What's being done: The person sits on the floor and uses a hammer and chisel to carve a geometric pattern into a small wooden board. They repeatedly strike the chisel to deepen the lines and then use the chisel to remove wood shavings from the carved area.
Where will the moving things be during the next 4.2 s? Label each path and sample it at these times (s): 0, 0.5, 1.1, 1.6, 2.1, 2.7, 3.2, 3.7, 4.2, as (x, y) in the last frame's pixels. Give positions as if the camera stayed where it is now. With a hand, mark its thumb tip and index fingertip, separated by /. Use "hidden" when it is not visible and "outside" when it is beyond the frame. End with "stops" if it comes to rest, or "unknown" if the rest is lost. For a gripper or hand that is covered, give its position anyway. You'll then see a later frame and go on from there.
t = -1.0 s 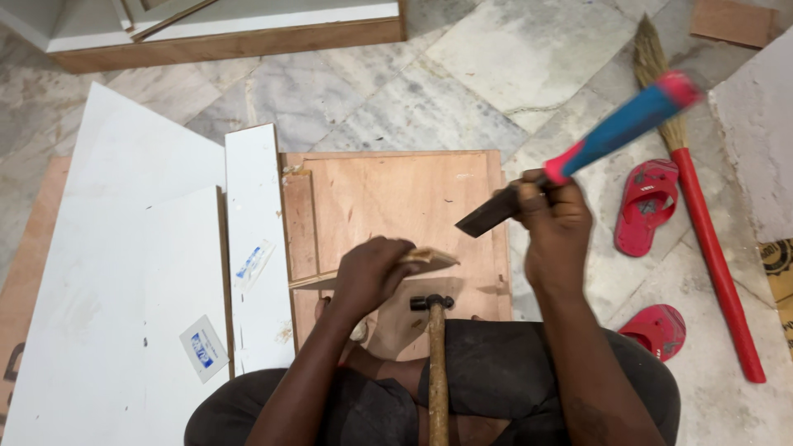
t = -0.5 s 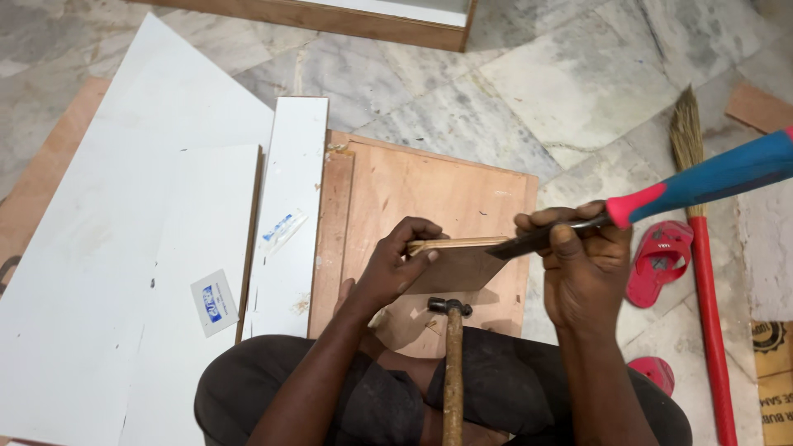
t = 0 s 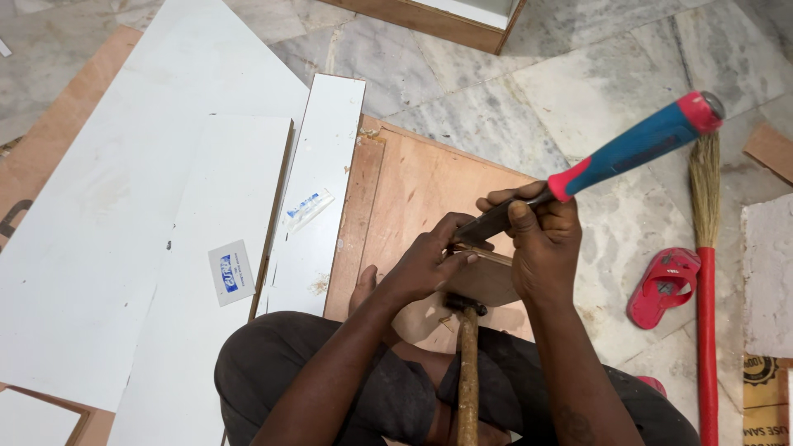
chisel with blue and red handle: (572, 181) (546, 173) (506, 180) (483, 177) (437, 154) (434, 166) (445, 173) stops
small brown wooden board: (483, 275) (471, 269) (464, 268) (457, 269) (456, 276) (459, 285) (476, 296) stops
hammer with wooden handle: (468, 367) (468, 367) (468, 367) (468, 367) (468, 367) (468, 367) (468, 367) (440, 377) (494, 366)
left hand: (476, 256)/(480, 227) (464, 252)/(468, 223) (457, 239)/(464, 220) (449, 230)/(455, 215) (436, 227)/(436, 220) (426, 233)/(427, 223) stops
right hand: (516, 203)/(525, 192) (493, 200)/(504, 191) (464, 208)/(471, 195) (468, 258)/(474, 230) (462, 256)/(464, 237) (455, 252)/(454, 234) (503, 315)/(521, 290) (446, 372)/(453, 355) (495, 378)/(492, 359)

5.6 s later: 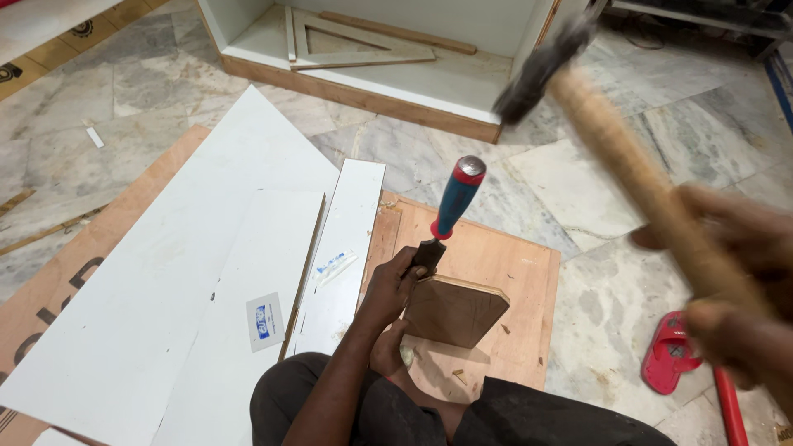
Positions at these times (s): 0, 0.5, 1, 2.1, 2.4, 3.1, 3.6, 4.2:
chisel with blue and red handle: (444, 224) (448, 220) (436, 202) (446, 215) (448, 221) (439, 215) (433, 217) (458, 222)
small brown wooden board: (454, 312) (454, 312) (454, 312) (454, 312) (454, 312) (454, 312) (454, 312) (434, 302)
hammer with wooden handle: (644, 186) (644, 168) (632, 174) (608, 195) (639, 160) (564, 281) (455, 380) (444, 371)
right hand: (683, 305)/(684, 206) (697, 281)/(705, 177) (698, 298)/(709, 195) (665, 311)/(661, 216) (659, 314)/(658, 224) (627, 395)/(614, 325) (471, 429)/(469, 390) (437, 255)/(448, 217)

